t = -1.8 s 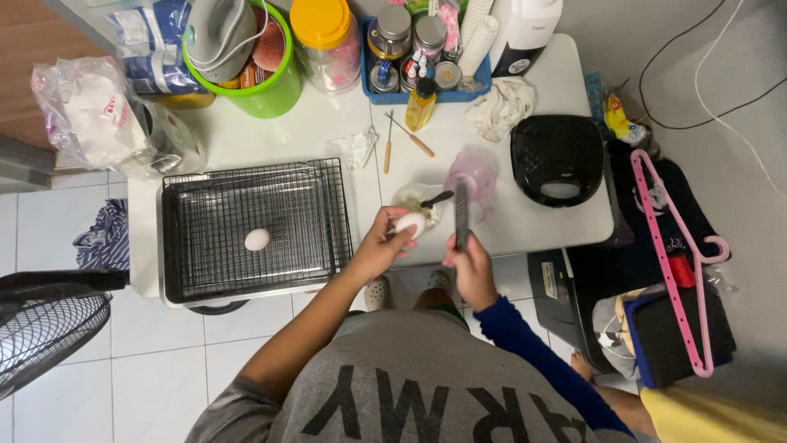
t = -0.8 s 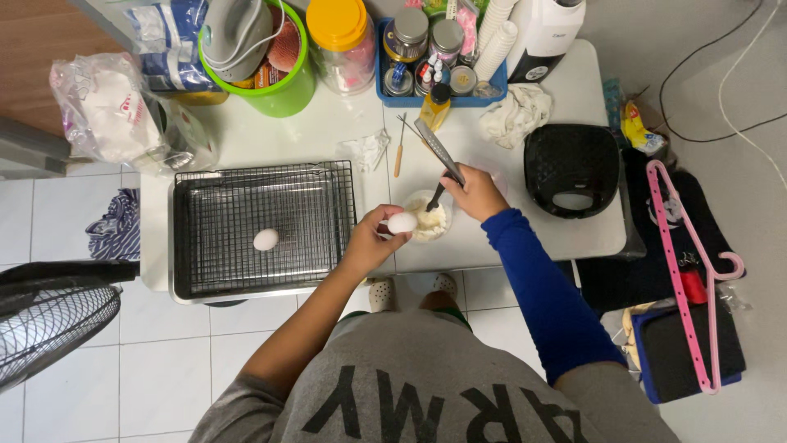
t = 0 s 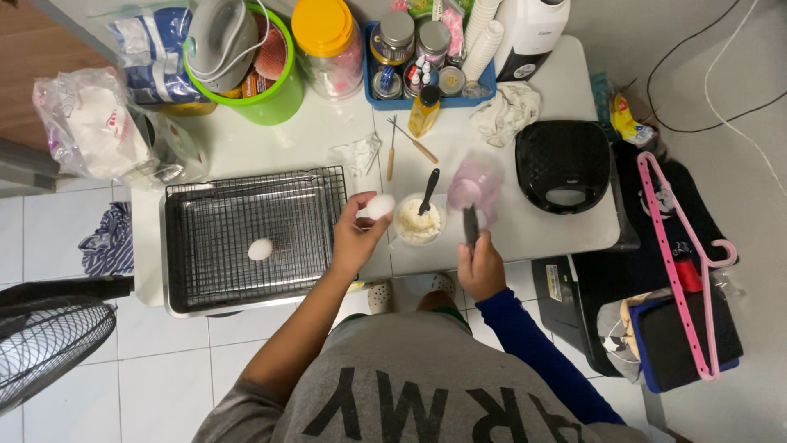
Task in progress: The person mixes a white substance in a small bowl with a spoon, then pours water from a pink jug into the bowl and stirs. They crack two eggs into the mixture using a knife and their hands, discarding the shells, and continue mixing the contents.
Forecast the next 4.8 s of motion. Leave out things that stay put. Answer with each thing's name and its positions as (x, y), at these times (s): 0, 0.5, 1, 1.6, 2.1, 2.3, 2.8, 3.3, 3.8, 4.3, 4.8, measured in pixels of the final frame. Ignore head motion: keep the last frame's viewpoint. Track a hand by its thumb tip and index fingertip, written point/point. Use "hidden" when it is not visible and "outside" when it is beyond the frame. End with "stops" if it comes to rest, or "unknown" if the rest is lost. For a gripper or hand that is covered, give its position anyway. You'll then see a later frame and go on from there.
white egg: (380, 207) (418, 227) (421, 220) (424, 216) stops
metal tongs: (471, 229) (462, 214) (441, 195) (430, 202) stops
left hand: (389, 216)/(375, 196) (421, 242)/(418, 217) (422, 232)/(423, 210) stops
right hand: (462, 244)/(470, 237) (441, 241)/(444, 221) (427, 230)/(431, 210) (427, 226)/(430, 211) (427, 224)/(431, 208) (427, 224)/(431, 209) (427, 223)/(431, 207) stops

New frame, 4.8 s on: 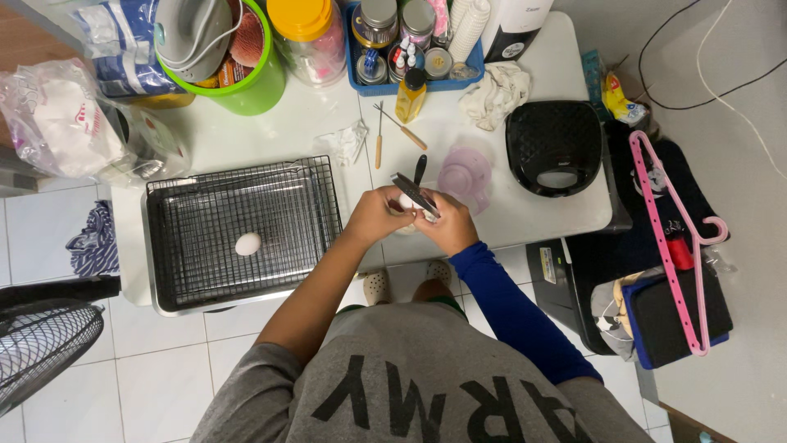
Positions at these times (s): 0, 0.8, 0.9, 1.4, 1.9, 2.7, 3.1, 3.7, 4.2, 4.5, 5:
white egg: (411, 202) (411, 205) (411, 206) (413, 206) (414, 205) (417, 202) (417, 202) (423, 192) (428, 183) (423, 200) (422, 207)
metal tongs: (416, 194) (417, 200) (417, 200) (418, 203) (421, 204) (424, 214) (425, 216) (430, 232) (444, 225) (433, 212) (463, 200)
left hand: (414, 215)/(412, 201) (410, 219)/(411, 200) (408, 219)/(412, 198) (406, 222)/(407, 206) (402, 221)/(407, 208) (399, 224)/(417, 193) (400, 226)/(418, 192) (406, 218)/(423, 184) (410, 213)/(425, 178) (415, 220)/(419, 186) (367, 170)/(362, 158)
right hand: (419, 210)/(422, 190) (420, 213)/(423, 192) (421, 213)/(423, 192) (422, 215)/(423, 192) (426, 215)/(425, 190) (430, 221)/(429, 194) (432, 223)/(430, 196) (441, 217)/(433, 192) (447, 212)/(438, 186) (430, 214)/(435, 191) (432, 215)/(434, 206)

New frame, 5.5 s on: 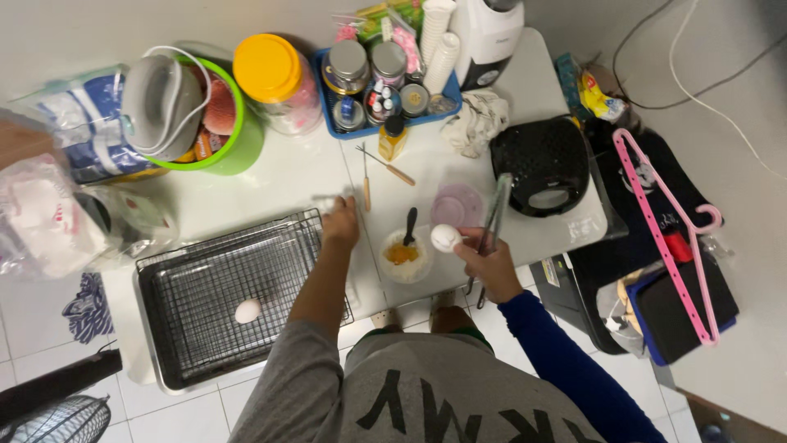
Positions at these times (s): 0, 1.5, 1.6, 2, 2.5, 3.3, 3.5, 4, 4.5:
white egg: (445, 237) (352, 184) (348, 188) (346, 191) (350, 180) stops
white egg: (247, 310) (247, 310) (247, 310) (253, 301) (260, 289) (371, 279) (369, 278) (370, 277) (378, 275)
metal tongs: (491, 231) (319, 167) (314, 173) (327, 173) (411, 203) (395, 284) (383, 287) (389, 278) (397, 275)
left hand: (348, 218)/(347, 199) (328, 286)/(325, 271) (312, 292)/(307, 278) (252, 330)/(241, 302) (263, 289)/(243, 274) (356, 275)/(374, 266) (352, 275)/(374, 276) (351, 276)/(370, 283) (360, 272)/(380, 278)
right hand: (457, 248)/(457, 234) (342, 192)/(342, 174) (340, 196)/(338, 177) (347, 198)/(342, 178) (412, 223)/(415, 226) (394, 318)/(417, 299) (392, 322)/(408, 298) (393, 319)/(411, 294) (399, 315)/(417, 295)

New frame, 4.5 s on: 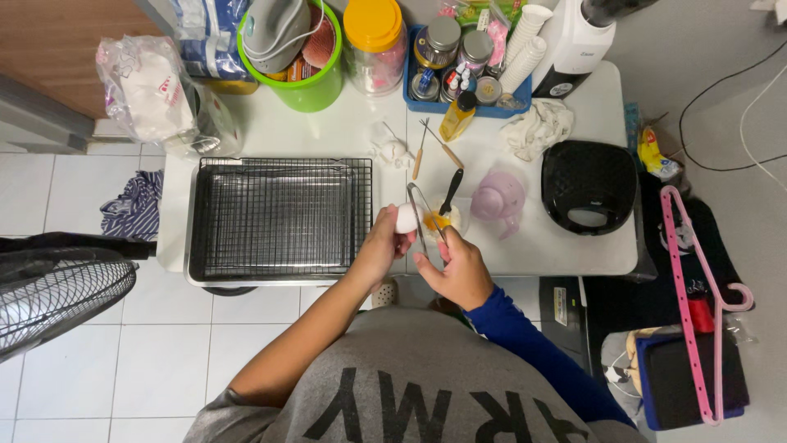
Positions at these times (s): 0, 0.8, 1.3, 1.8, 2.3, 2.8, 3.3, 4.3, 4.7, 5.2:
white egg: (406, 219) (406, 222) (411, 219) (411, 221) (411, 220) (415, 221) (416, 220) (420, 217) (423, 214) (424, 221)
metal tongs: (425, 219) (419, 215) (429, 219) (424, 214) (429, 215) (427, 210) (432, 212) (438, 212) (468, 231) (537, 239)
left hand: (391, 209)/(407, 222) (395, 208)/(409, 220) (395, 209)/(408, 222) (395, 213)/(413, 215) (395, 206)/(410, 222) (404, 204)/(415, 220) (405, 210)/(413, 216) (409, 204)/(419, 213) (414, 209)/(420, 211) (425, 235)/(423, 211)
right hand: (417, 256)/(439, 242) (415, 248)/(433, 230) (420, 249)/(440, 235) (417, 250)/(437, 232) (422, 249)/(441, 233) (424, 249)/(445, 237) (424, 247)/(446, 234) (423, 247)/(447, 234) (440, 241)/(463, 236) (522, 249)/(543, 246)

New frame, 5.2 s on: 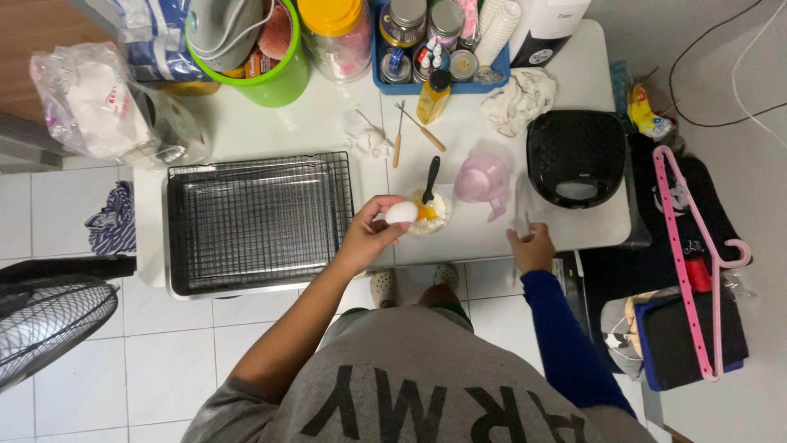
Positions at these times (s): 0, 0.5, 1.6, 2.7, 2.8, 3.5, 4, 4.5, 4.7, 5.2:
white egg: (401, 214) (411, 217) (427, 205) (428, 207) (428, 207) (429, 209) (430, 213) (436, 210) (451, 212) (440, 221)
metal tongs: (520, 221) (510, 195) stops
left hand: (406, 226)/(402, 202) (415, 235)/(411, 207) (426, 220)/(426, 200) (427, 220)/(430, 199) (427, 220)/(429, 199) (425, 221)/(430, 201) (411, 220)/(427, 201) (408, 218)/(425, 197) (408, 218)/(428, 202) (420, 221)/(443, 198)
right hand: (509, 230)/(531, 225) (503, 201)/(510, 193) (429, 216)/(435, 196) (430, 217)/(436, 198) (430, 217)/(436, 198) (433, 219)/(437, 198) (441, 221)/(439, 202) (450, 223)/(447, 202) (453, 219)/(454, 198) (437, 221)/(441, 202)

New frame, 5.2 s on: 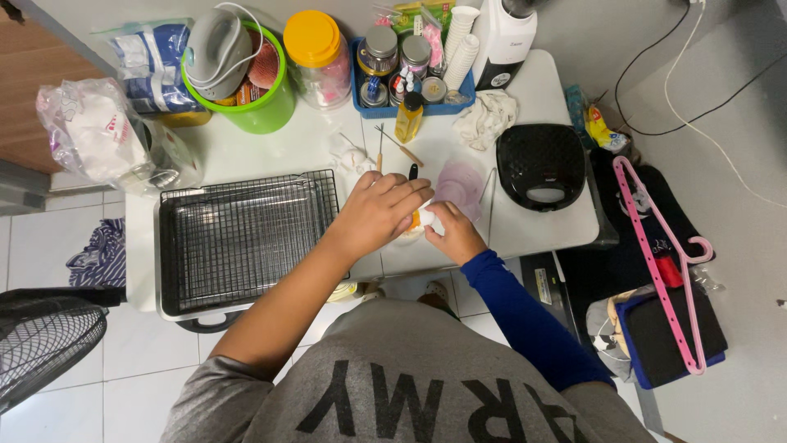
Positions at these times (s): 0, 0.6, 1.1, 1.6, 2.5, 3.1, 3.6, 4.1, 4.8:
white egg: (428, 218) (409, 204) (410, 206) (400, 207) (334, 161) (344, 150) stops
black-handled spoon: (413, 174) (413, 174) (413, 174) (413, 174) (413, 174) (420, 194) (439, 212) (428, 213) (425, 213)
left hand: (409, 218)/(429, 193) (393, 216)/(389, 194) (404, 221)/(401, 198) (394, 224)/(396, 202) (339, 174)/(330, 151) (397, 252)/(385, 236) (407, 269)/(394, 248) stops
right hand: (426, 226)/(429, 208) (430, 225)/(433, 205) (429, 221)/(421, 208) (418, 223)/(411, 210) (453, 244)/(451, 233) (418, 202)/(423, 201) (439, 223)/(439, 216) (424, 225)/(424, 221) (427, 217)/(426, 216)

